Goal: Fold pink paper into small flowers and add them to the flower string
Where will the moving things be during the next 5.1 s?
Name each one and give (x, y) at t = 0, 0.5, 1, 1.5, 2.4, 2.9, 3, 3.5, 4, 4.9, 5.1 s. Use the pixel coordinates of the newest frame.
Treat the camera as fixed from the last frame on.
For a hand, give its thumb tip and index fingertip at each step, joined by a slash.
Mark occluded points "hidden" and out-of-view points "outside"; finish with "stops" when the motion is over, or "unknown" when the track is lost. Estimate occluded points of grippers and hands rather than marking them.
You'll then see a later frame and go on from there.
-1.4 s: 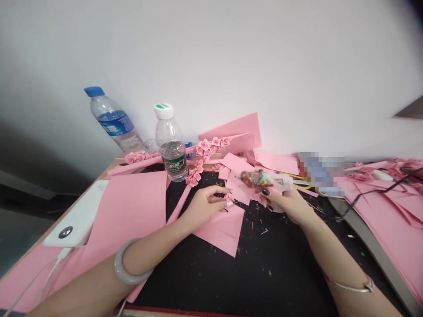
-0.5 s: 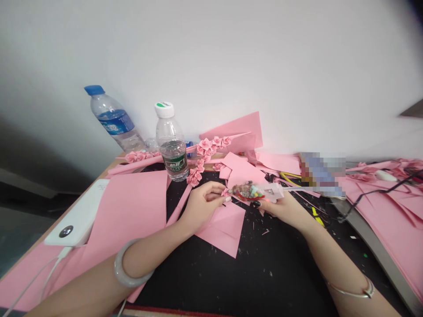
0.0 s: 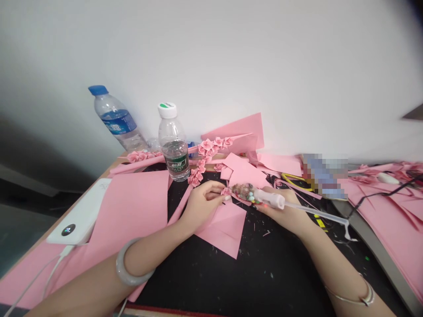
white hot glue gun: (260, 196) (275, 174) (280, 178) (282, 180) stops
small pink paper flower: (227, 192) (227, 194) (229, 195) (234, 203) stops
left hand: (229, 197)/(226, 190) (230, 197)/(227, 190) (231, 201)/(228, 192) (236, 209)/(235, 199) stops
right hand: (255, 204)/(262, 205) (277, 185)/(283, 172) (277, 181)/(286, 167) (245, 208)/(236, 202) (242, 208)/(236, 208) stops

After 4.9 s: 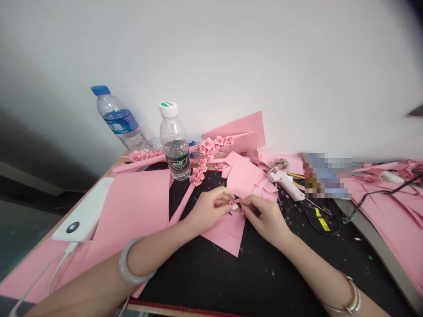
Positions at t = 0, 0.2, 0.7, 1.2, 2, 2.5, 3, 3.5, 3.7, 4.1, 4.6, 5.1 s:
right hand: (244, 206)/(238, 207) (244, 207)/(239, 207) (244, 207)/(239, 208) (243, 208)/(239, 209) (244, 207)/(240, 207) (243, 206)/(243, 211) (243, 205)/(239, 206) (242, 201)/(247, 205) (244, 199)/(249, 208) (245, 201)/(250, 210) (245, 199)/(247, 207) (242, 206)/(238, 209)

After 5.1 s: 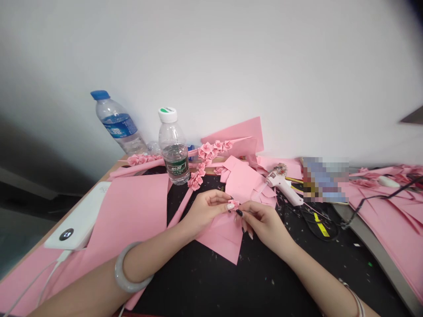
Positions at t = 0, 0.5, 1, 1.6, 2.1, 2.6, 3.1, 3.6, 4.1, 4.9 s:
small pink paper flower: (234, 205) (233, 205) (233, 207) (234, 209) (236, 215) (237, 217) (238, 220) (237, 216) stops
left hand: (235, 207)/(233, 199) (234, 207)/(233, 200) (235, 207)/(234, 201) (236, 213)/(235, 203) (239, 219)/(237, 212) (240, 221)/(239, 218) (241, 224)/(240, 217) (240, 219)/(237, 211) (241, 223)/(238, 217) (240, 219)/(235, 217)
right hand: (241, 211)/(237, 214) (241, 210)/(239, 214) (239, 211)/(239, 214) (243, 209)/(241, 206) (240, 209)/(243, 214) (241, 207)/(245, 213) (241, 217)/(241, 212) (239, 212)/(242, 213) (238, 210)/(247, 217) (242, 206)/(244, 209)

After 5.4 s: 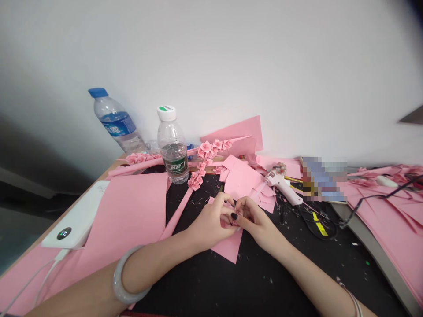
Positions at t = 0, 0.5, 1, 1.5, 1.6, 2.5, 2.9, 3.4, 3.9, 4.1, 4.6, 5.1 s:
small pink paper flower: (236, 219) (236, 220) (232, 202) (233, 202) (233, 203) (233, 206) (234, 207) (232, 207) (234, 207) (234, 207) (236, 204) (235, 208)
left hand: (237, 226)/(236, 207) (238, 227)/(232, 202) (234, 202)/(229, 195) (234, 204)/(233, 199) (234, 205)/(232, 201) (235, 208)/(231, 208) (235, 209)/(231, 209) (233, 206)/(230, 206) (236, 211)/(230, 208) (237, 210)/(231, 208) (228, 199)/(232, 199) (231, 205)/(236, 201)
right hand: (236, 214)/(238, 213) (238, 216)/(234, 209) (251, 203)/(243, 197) (243, 209)/(239, 210) (243, 209)/(239, 211) (244, 209)/(242, 212) (243, 210)/(240, 214) (242, 215)/(240, 211) (242, 213)/(241, 208) stops

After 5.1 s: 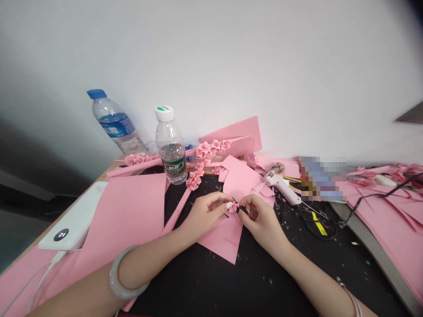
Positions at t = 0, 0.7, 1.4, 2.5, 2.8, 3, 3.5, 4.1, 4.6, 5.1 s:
left hand: (230, 205)/(235, 201) (235, 215)/(235, 202) stops

